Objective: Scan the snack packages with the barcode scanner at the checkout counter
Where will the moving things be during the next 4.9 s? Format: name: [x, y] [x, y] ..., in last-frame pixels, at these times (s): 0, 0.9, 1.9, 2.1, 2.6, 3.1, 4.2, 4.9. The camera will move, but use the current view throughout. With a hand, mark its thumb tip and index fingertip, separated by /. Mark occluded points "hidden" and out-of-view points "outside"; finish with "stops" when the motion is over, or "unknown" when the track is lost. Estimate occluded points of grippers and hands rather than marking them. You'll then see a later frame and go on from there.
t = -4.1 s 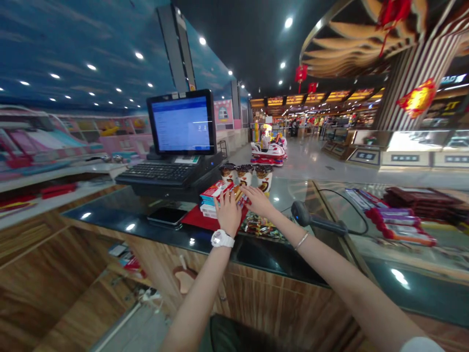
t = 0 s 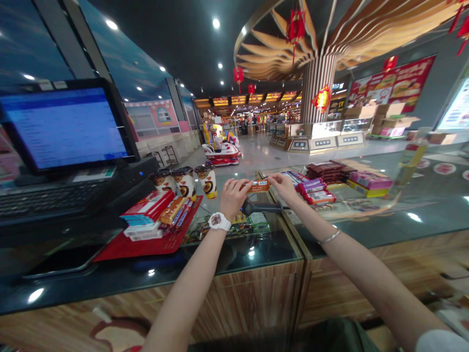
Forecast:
orange snack bar: [258, 185] [256, 183] [239, 182] [240, 182] [236, 180] stops
black handheld barcode scanner: [255, 207] [255, 207] [250, 206] [250, 205] [250, 204] [269, 181] [271, 184] [268, 187]
left hand: [246, 192]/[253, 183] [246, 192]/[250, 185] [230, 190]/[235, 182] stops
right hand: [267, 177]/[268, 180] [266, 181]/[265, 183] [258, 220]/[252, 203] [259, 217]/[252, 204] [261, 213]/[254, 203] [272, 192]/[268, 187] [269, 194]/[271, 193] [270, 199]/[265, 185]

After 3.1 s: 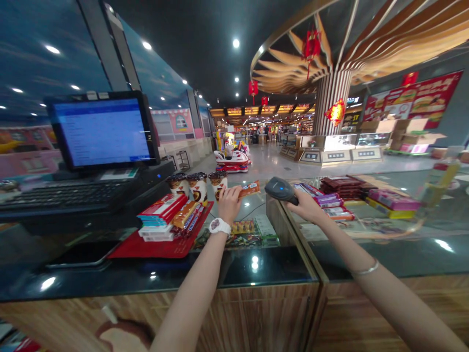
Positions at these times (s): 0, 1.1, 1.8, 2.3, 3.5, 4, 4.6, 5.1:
orange snack bar: [248, 189] [247, 191] [249, 190] [253, 189] [270, 196] [319, 198] [376, 198] [367, 199]
black handheld barcode scanner: [284, 192] [285, 195] [281, 198] [266, 218] hidden [259, 212] stops
left hand: [239, 198]/[244, 189] [238, 199]/[244, 192] [240, 198]/[245, 191] [245, 197]/[249, 189] [266, 201]/[272, 193] [315, 205]/[321, 201] [365, 206]/[376, 201] [362, 211]/[369, 206]
right hand: [286, 203]/[282, 197] [283, 205]/[284, 204] [283, 210]/[278, 195] [273, 229]/[266, 215] [280, 203]/[269, 194] [328, 206]/[316, 200] [389, 208]/[373, 198] [378, 210]/[364, 202]

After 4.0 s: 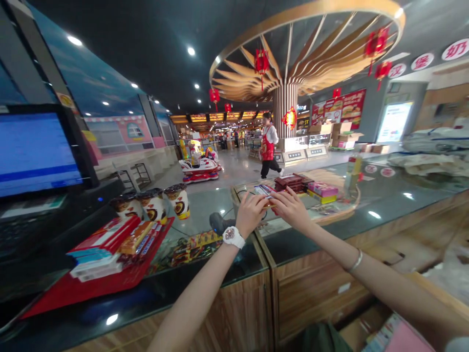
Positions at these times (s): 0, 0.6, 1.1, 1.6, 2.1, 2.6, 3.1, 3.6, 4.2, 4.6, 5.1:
orange snack bar: [269, 200] [313, 193] [309, 193] [306, 200] [305, 200] [309, 198] [300, 193] [300, 193] [300, 199] stops
left hand: [266, 207]/[270, 203] [304, 200]/[311, 196] [304, 205]/[309, 200] [304, 211]/[299, 200] [299, 210]/[297, 198] [312, 214]/[309, 208] [310, 212]/[304, 203] [307, 211]/[300, 204] [306, 210]/[301, 201] [295, 215]/[289, 201] [252, 225]/[249, 209]
right hand: [276, 206]/[267, 202] [320, 199]/[309, 193] [316, 202]/[306, 197] [315, 204]/[307, 199] [314, 205]/[307, 200] [316, 208]/[305, 202] [307, 206]/[301, 198] [306, 205]/[298, 198] [306, 206]/[300, 196] [298, 208]/[292, 194] [257, 224]/[248, 206]

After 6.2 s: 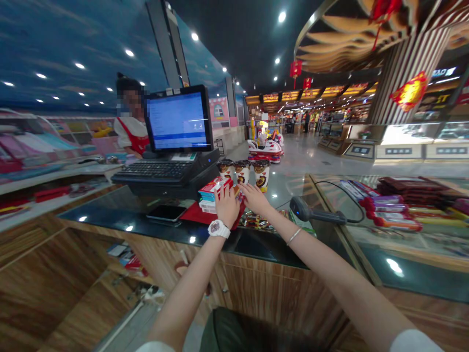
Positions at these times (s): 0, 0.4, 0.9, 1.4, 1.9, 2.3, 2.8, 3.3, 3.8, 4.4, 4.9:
orange snack bar: [234, 189] [234, 191] [234, 192] [257, 190] [297, 181] [313, 177] [321, 181] [321, 181] [323, 181] [315, 178] [312, 177]
left hand: [236, 199]/[234, 188] [234, 201]/[231, 192] [234, 200]/[236, 194] [255, 199]/[260, 190] [292, 190]/[299, 182] [307, 185]/[314, 179] [303, 186]/[313, 178] [302, 188]/[313, 179] [305, 187]/[316, 180] [299, 185]/[307, 176] [296, 184]/[305, 175]
right hand: [246, 199]/[237, 186] [241, 199]/[230, 189] [241, 196]/[232, 188] [269, 192]/[255, 185] [306, 188]/[297, 177] [319, 185]/[311, 175] [324, 187]/[324, 178] [335, 175]/[329, 177] [336, 175]/[336, 179] [315, 217]/[311, 201] [316, 217]/[308, 204]

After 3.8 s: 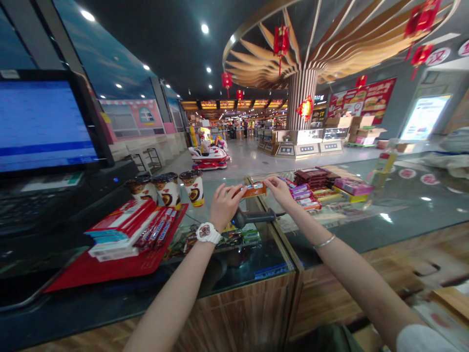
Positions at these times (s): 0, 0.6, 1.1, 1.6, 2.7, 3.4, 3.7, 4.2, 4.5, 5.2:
orange snack bar: [253, 189] [245, 187] [243, 186] [237, 184] [233, 187] [230, 182] [232, 182] [234, 185] [235, 186] [241, 195]
black handheld barcode scanner: [247, 216] [243, 215] [243, 216] [265, 190] [266, 191] [242, 213] [230, 215] [229, 217] [222, 212] [222, 212]
left hand: [238, 198]/[247, 188] [232, 197]/[239, 186] [230, 196]/[237, 185] [226, 196]/[232, 185] [223, 196]/[228, 188] [220, 193]/[227, 181] [220, 193]/[227, 181] [223, 195]/[230, 184] [224, 196]/[232, 185] [235, 200]/[241, 193]
right hand: [263, 181]/[264, 184] [253, 226]/[248, 210] [255, 226]/[246, 213] [268, 202]/[263, 196] [267, 202]/[265, 197] [252, 222]/[244, 210] [236, 224]/[230, 212] [230, 225]/[227, 210] [247, 196]/[243, 192] [247, 198]/[240, 196]

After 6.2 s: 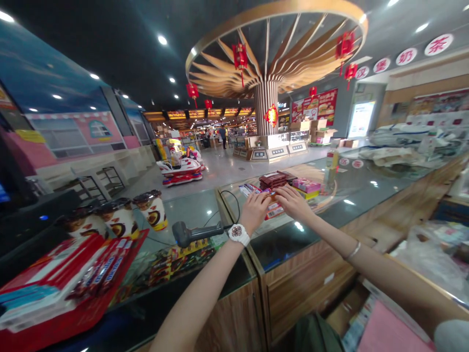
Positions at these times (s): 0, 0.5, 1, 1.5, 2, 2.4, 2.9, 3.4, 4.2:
orange snack bar: [273, 196] [282, 185] [283, 187] [283, 189] [282, 188] [279, 188] [288, 193] stops
left hand: [267, 206]/[271, 200] [277, 193]/[282, 187] [279, 194]/[280, 193] [280, 195]/[280, 196] [279, 193]/[279, 193] [274, 190]/[275, 190] [266, 211]/[266, 205] [268, 217]/[268, 212] [265, 204]/[265, 199]
right hand: [281, 202]/[271, 200] [289, 190]/[279, 185] [287, 194]/[278, 189] [291, 197]/[282, 193] [289, 197]/[280, 192] [282, 195]/[277, 189] [277, 218]/[270, 202] [283, 212]/[275, 207] [273, 200]/[268, 194]

